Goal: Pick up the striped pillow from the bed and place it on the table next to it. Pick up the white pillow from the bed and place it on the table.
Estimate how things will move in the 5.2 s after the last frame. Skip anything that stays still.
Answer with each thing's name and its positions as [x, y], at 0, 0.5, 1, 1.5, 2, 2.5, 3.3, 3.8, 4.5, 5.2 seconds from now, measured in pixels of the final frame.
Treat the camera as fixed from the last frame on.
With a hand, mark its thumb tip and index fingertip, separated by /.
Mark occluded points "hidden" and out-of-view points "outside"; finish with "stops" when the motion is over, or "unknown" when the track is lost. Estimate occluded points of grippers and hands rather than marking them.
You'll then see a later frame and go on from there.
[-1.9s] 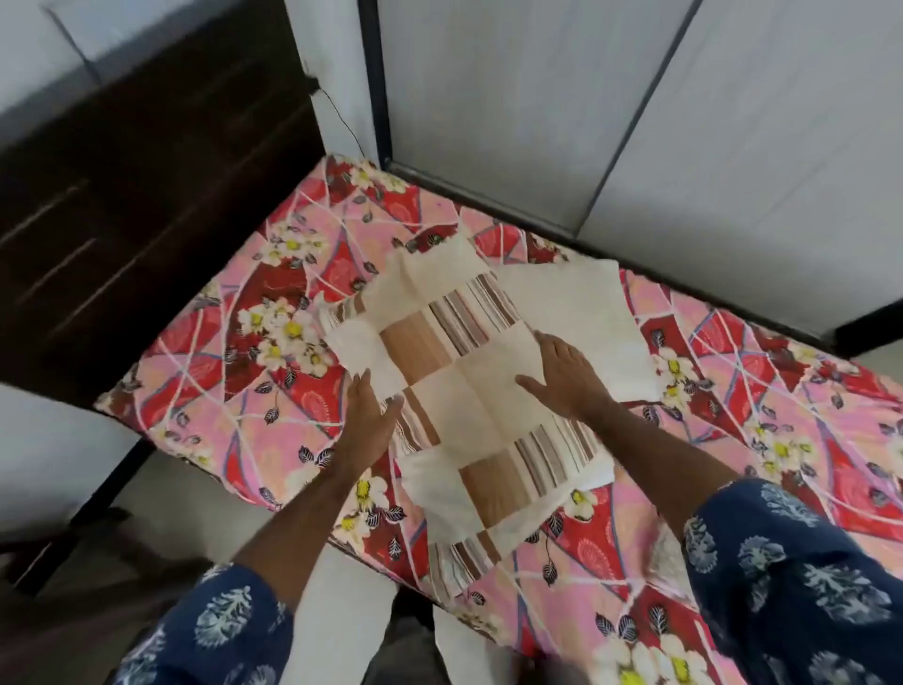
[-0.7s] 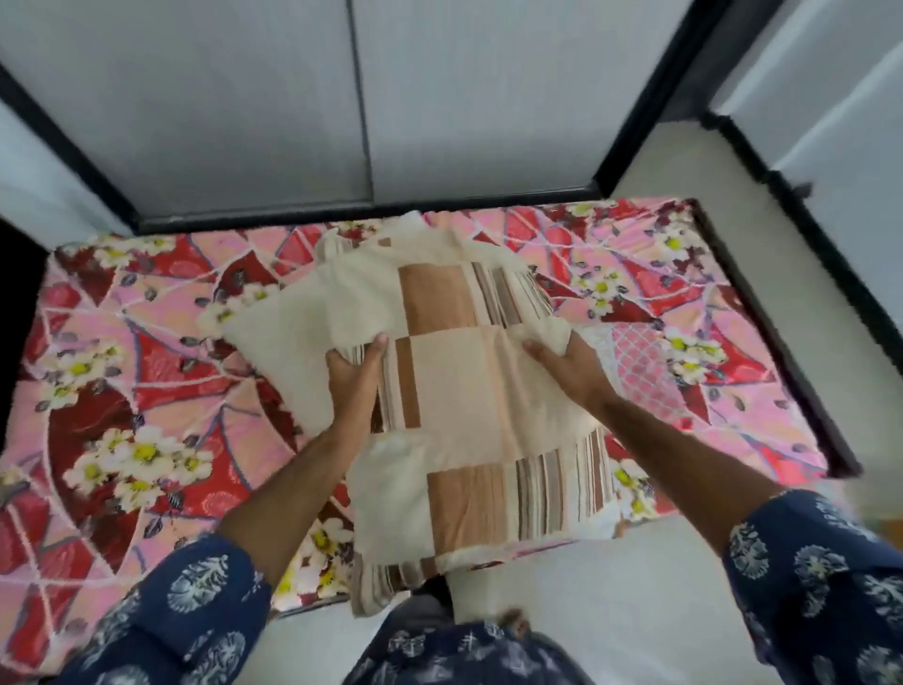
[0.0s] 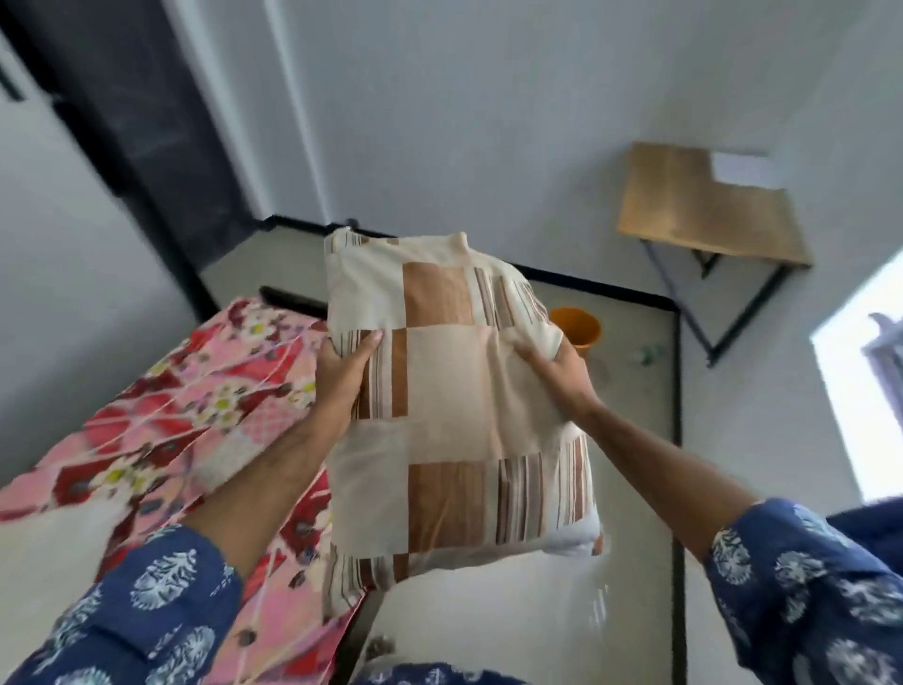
beige and brown striped pillow: [454, 403] [632, 296] [717, 215] [758, 161] [743, 166] stops
left hand: [382, 330]/[356, 329] [596, 218]/[580, 221] [698, 140]/[673, 151] [734, 114]/[695, 106] [731, 143]/[716, 135] [724, 164]/[707, 158] [519, 245]/[482, 246] [414, 377]/[361, 411] [129, 618]/outside outside
right hand: [516, 341]/[532, 332] [712, 247]/[729, 249] [801, 163]/[813, 168] [828, 110]/[835, 114] [777, 145]/[802, 135] [736, 162]/[741, 154] [526, 244]/[498, 226] [408, 358]/[358, 353] [147, 570]/[79, 573] outside/[31, 633]

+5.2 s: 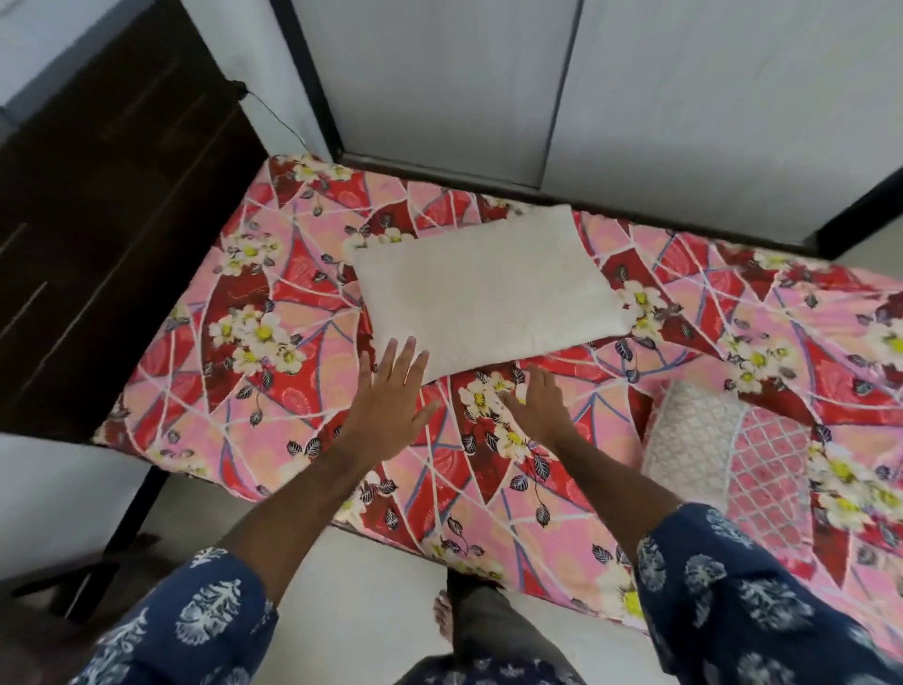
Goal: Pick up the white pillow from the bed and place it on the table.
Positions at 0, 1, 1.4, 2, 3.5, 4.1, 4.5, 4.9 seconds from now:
white pillow: [487, 292] [481, 322] [488, 384] [518, 436] hidden hidden hidden hidden
left hand: [436, 394]/[420, 348] [429, 324]/[432, 295] [442, 363]/[430, 352] [507, 358]/[499, 332] unknown
right hand: [500, 394]/[531, 369] [504, 348]/[499, 346] [534, 400]/[543, 418] [609, 441]/[639, 455] unknown

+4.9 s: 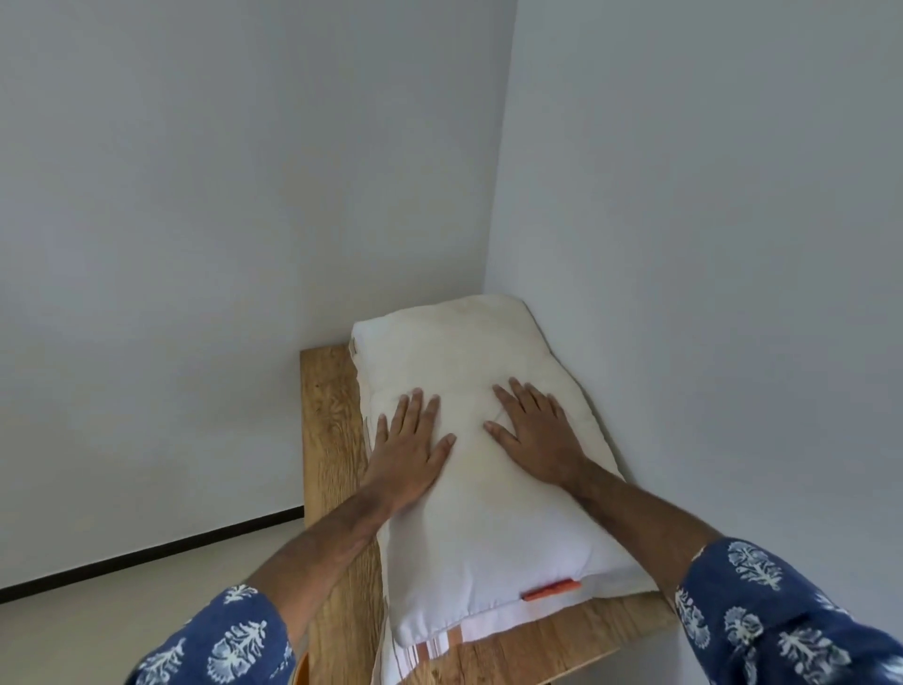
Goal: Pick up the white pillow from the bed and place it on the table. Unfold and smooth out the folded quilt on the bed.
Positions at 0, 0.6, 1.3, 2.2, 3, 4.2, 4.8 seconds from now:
left hand: [449, 434]/[433, 394] [317, 603]/[258, 560] unknown
right hand: [490, 420]/[498, 385] [335, 579]/[318, 501] unknown

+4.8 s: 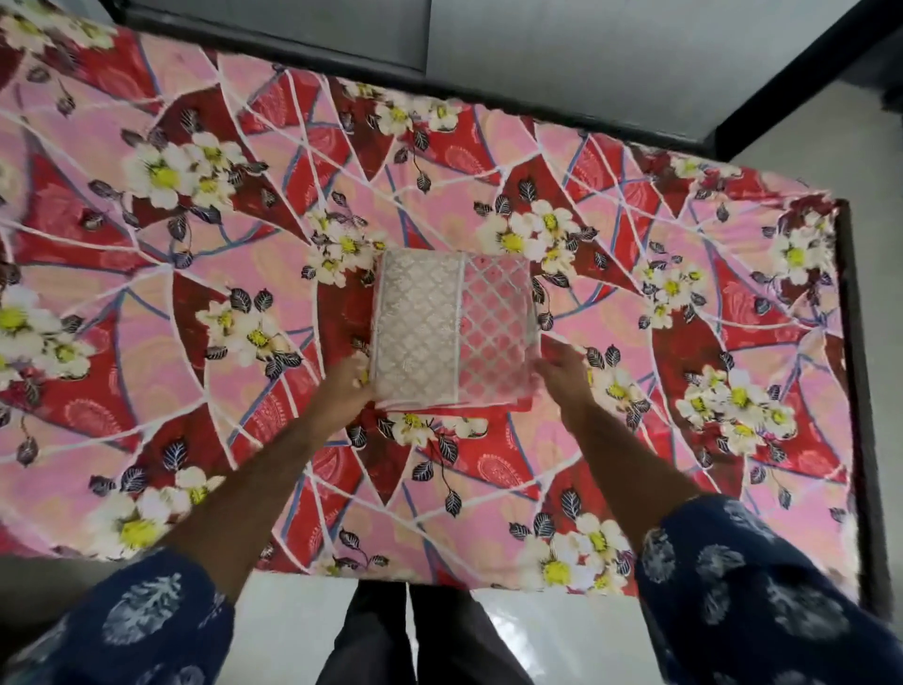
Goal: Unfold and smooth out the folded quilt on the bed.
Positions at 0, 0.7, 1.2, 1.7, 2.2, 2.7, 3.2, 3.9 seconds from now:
pink and beige patterned quilt: [454, 331] [456, 326] [457, 327] [368, 314] [351, 325] stops
left hand: [388, 381]/[377, 361] [430, 365]/[447, 321] [434, 365]/[443, 322] [290, 292]/[287, 295] [198, 336]/[197, 300] [297, 408]/[306, 365] [230, 369]/[179, 351] [188, 323]/[186, 320]
right hand: [524, 353]/[527, 349] [503, 291]/[516, 259] [514, 306]/[519, 307] [330, 341]/[307, 306] [327, 385]/[316, 336] [425, 400]/[418, 355] [393, 408]/[377, 360] [229, 390]/[244, 347]

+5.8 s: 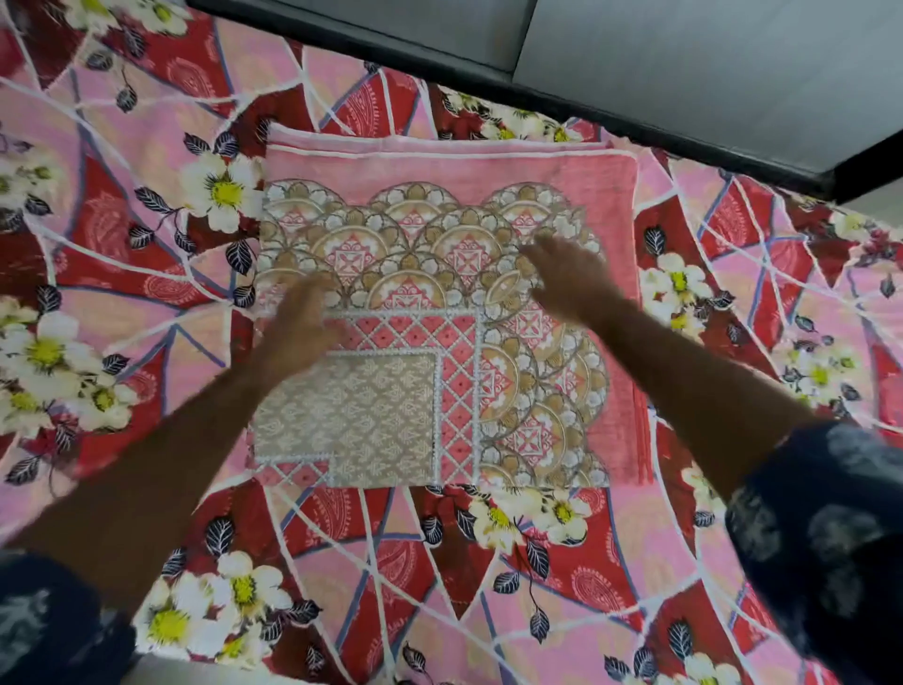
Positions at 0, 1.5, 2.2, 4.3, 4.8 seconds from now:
pink and beige patterned quilt: [449, 318] [436, 315] [447, 308] hidden [712, 453]
left hand: [352, 319]/[334, 287] [246, 467]/[256, 446] [292, 402]/[298, 395] unknown
right hand: [540, 293]/[527, 249] [319, 449]/[311, 428] [331, 344]/[253, 333] unknown

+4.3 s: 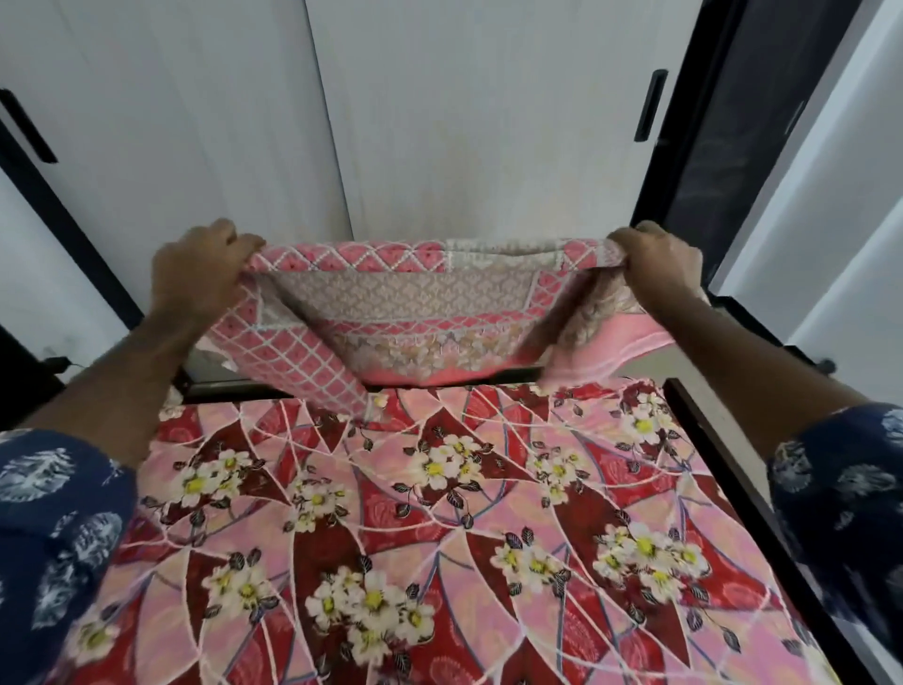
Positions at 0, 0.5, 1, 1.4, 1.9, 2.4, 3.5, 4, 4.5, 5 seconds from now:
pink and beige patterned quilt: [444, 311] [461, 527] [463, 541] [429, 529] [402, 543] [377, 543] [400, 539] [430, 541] [430, 541] [467, 524]
left hand: [247, 286]/[247, 246] [317, 611]/[342, 580] [292, 622]/[295, 607] [243, 587]/[223, 578] [209, 580]/[215, 557] [189, 644]/[186, 619] [206, 603]/[198, 598] [228, 604]/[234, 581] [435, 638]/[436, 606] outside/[587, 611]
right hand: [630, 259]/[612, 243] [579, 633]/[577, 614] [418, 609]/[406, 585] [294, 581]/[282, 570] [267, 550]/[263, 546] [201, 497]/[198, 496] [262, 448]/[265, 433] [382, 533]/[376, 508] [606, 607]/[631, 587] [670, 630]/[680, 645]

